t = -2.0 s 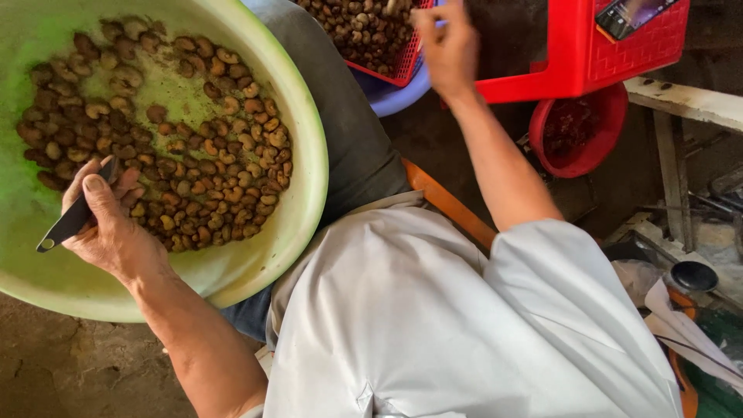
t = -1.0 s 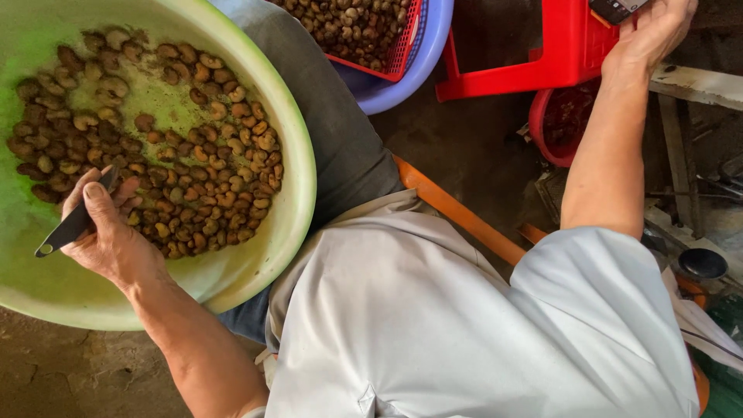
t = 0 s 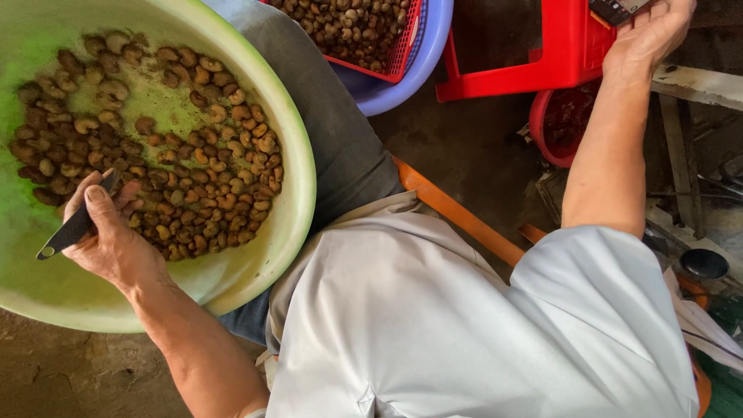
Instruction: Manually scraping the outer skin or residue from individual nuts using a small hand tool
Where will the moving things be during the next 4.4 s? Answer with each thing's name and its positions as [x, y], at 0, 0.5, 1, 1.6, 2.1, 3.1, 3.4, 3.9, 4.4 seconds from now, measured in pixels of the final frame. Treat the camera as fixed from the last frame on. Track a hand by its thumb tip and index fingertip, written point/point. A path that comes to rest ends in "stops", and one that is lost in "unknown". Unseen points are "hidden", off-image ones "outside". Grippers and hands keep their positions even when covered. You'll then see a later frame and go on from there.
small black scraping knife: [77, 221] [77, 220] [36, 247] [71, 275] [47, 273] [50, 259] [49, 259] [39, 266] [36, 271]
brown cashew nut: hidden hidden hidden hidden [124, 200] [81, 202] [82, 203] [76, 205] [69, 199]
left hand: [94, 192]/[94, 180] [93, 193]/[90, 179] [44, 213]/[51, 198] [67, 251]/[61, 236] [46, 245]/[48, 225] [56, 224]/[51, 207] [54, 225]/[50, 208] [45, 229]/[47, 210] [40, 232]/[41, 214]
right hand: outside outside [243, 85]/[240, 81] [174, 230]/[162, 235] [131, 206]/[116, 198] [105, 203]/[84, 187] [104, 204]/[79, 188] [101, 206]/[78, 189] [74, 186]/[77, 180]

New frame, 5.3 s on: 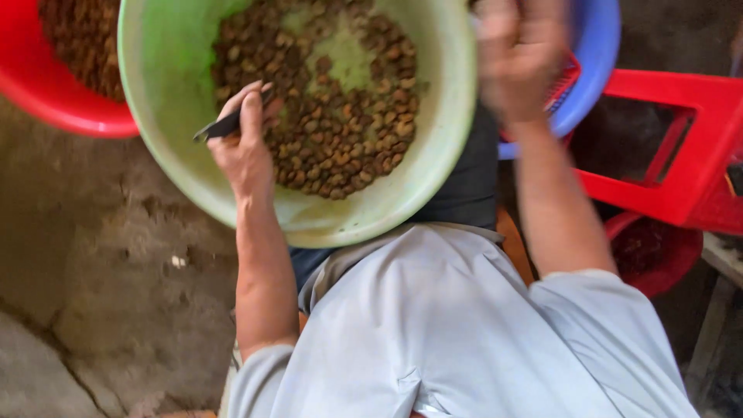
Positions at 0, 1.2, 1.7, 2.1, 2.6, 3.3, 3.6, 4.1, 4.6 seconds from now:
small black scraping knife: [231, 120] [244, 120] [244, 119] [262, 115] [255, 115] [248, 116] [253, 117] [257, 117] [250, 117]
left hand: [251, 99]/[258, 86] [265, 103]/[263, 88] [260, 99]/[262, 90] [280, 98]/[282, 88] [274, 97]/[277, 87] [265, 101]/[267, 89] [275, 102]/[276, 90] [280, 104]/[280, 92] [271, 102]/[273, 91]
right hand: [504, 2]/outside [289, 120]/[287, 117] [291, 121]/[267, 107] [288, 95]/[293, 90] [283, 91]/[272, 71] [281, 101]/[281, 80] [282, 102]/[281, 81] [281, 115]/[291, 89] [281, 111]/[290, 87]

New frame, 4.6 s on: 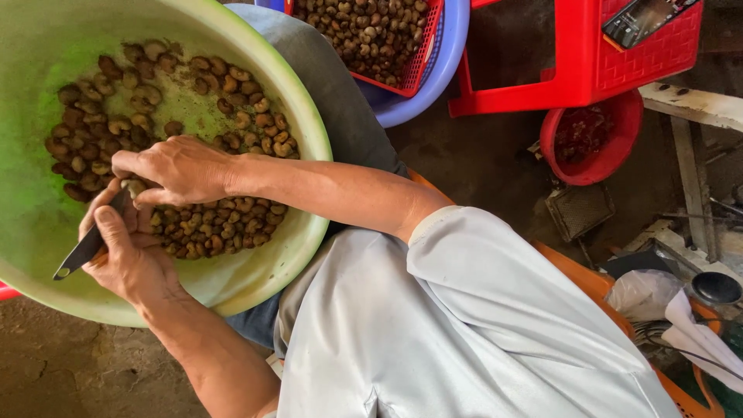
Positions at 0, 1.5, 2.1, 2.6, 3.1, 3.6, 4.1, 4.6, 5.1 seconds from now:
small black scraping knife: [92, 237] [81, 244] [77, 247] [84, 238] [52, 269] [46, 275] [79, 252] [87, 246] [75, 252]
brown cashew nut: [131, 185] [112, 183] hidden hidden hidden hidden hidden hidden hidden
brown cashew nut: hidden hidden hidden hidden hidden hidden [138, 176] [116, 192] [110, 200]
left hand: [103, 212]/[106, 197] [88, 222]/[89, 201] [84, 219]/[86, 203] [90, 210]/[98, 196] [45, 245]/[36, 228] [36, 258]/[27, 234] [78, 224]/[71, 206] [90, 216]/[85, 201] [78, 220]/[83, 202]
right hand: [138, 204]/[129, 179] [113, 179]/[112, 185] [114, 161]/[111, 167] [363, 8]/[361, 18] [177, 140]/[166, 128] [215, 243]/[203, 247] [139, 175]/[124, 156] [133, 193]/[100, 156] [129, 200]/[81, 160]

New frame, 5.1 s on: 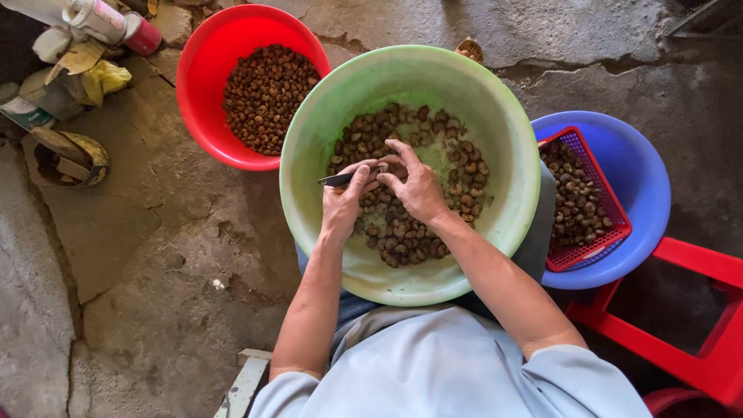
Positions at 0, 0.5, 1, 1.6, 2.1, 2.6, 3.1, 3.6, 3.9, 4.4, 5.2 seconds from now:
brown cashew nut: [381, 170] [383, 172] [383, 170] [383, 174] [384, 175] [386, 176] [384, 174] [380, 166] [379, 164] [380, 164] [602, 196]
right hand: [381, 177]/[387, 142] [382, 179]/[388, 142] [381, 180]/[387, 145] [380, 183]/[382, 160] [382, 183]/[386, 166] [382, 183]/[389, 167] [381, 185]/[388, 169] [385, 165]/[382, 160] [384, 162]/[382, 162] [384, 164]/[383, 164] [588, 187]/[597, 186]

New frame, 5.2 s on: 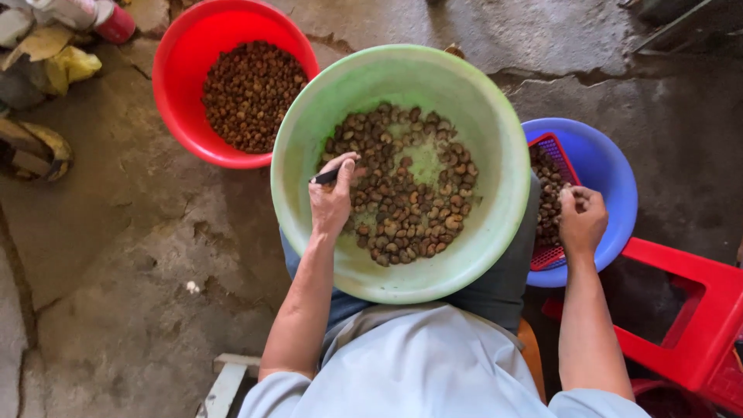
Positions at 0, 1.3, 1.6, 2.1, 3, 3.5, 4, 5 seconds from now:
small black scraping knife: [332, 174] [314, 176] [342, 181] [336, 176] [334, 177] [334, 176] [335, 177] [340, 179]
left hand: [351, 162]/[356, 156] [324, 164]/[329, 151] [362, 169]/[368, 162] [355, 165]/[363, 157] [357, 168]/[365, 163] [356, 167]/[364, 160] [355, 167]/[363, 161] [361, 167]/[369, 161]
right hand: [566, 191]/[574, 190] [357, 189]/[353, 179] [369, 174]/[365, 158] [370, 172]/[371, 161] [374, 174]/[374, 157] stops

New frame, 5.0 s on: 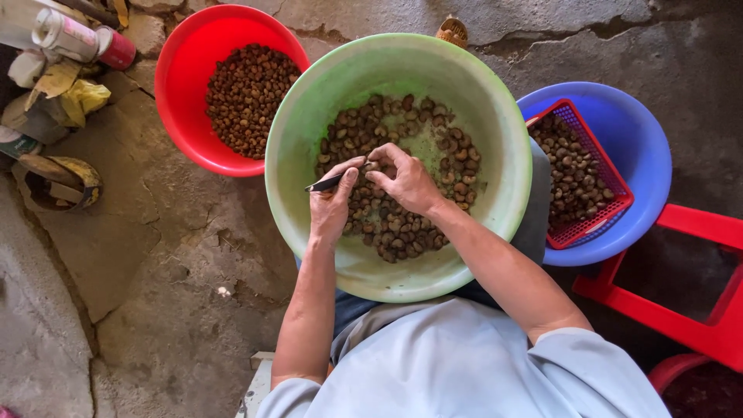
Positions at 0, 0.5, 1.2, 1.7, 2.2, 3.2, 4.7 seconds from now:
small black scraping knife: [333, 181] [328, 180] [318, 182] [312, 186] [319, 185] [321, 183] [324, 177]
brown cashew nut: [370, 166] [524, 116] hidden hidden hidden hidden hidden
brown cashew nut: hidden hidden hidden hidden hidden [369, 173] [358, 160]
left hand: [354, 167]/[361, 159] [348, 166]/[352, 158] [330, 166]/[331, 153] [324, 166]/[323, 154] [330, 166]/[332, 156] [337, 167]/[341, 158] [340, 165]/[348, 154]
right hand: [370, 176]/[369, 158] [509, 121]/[522, 108] [537, 135]/[533, 126] [367, 207]/[358, 205] [362, 206]/[359, 202] [369, 181]/[369, 172] [358, 166]/[358, 153]

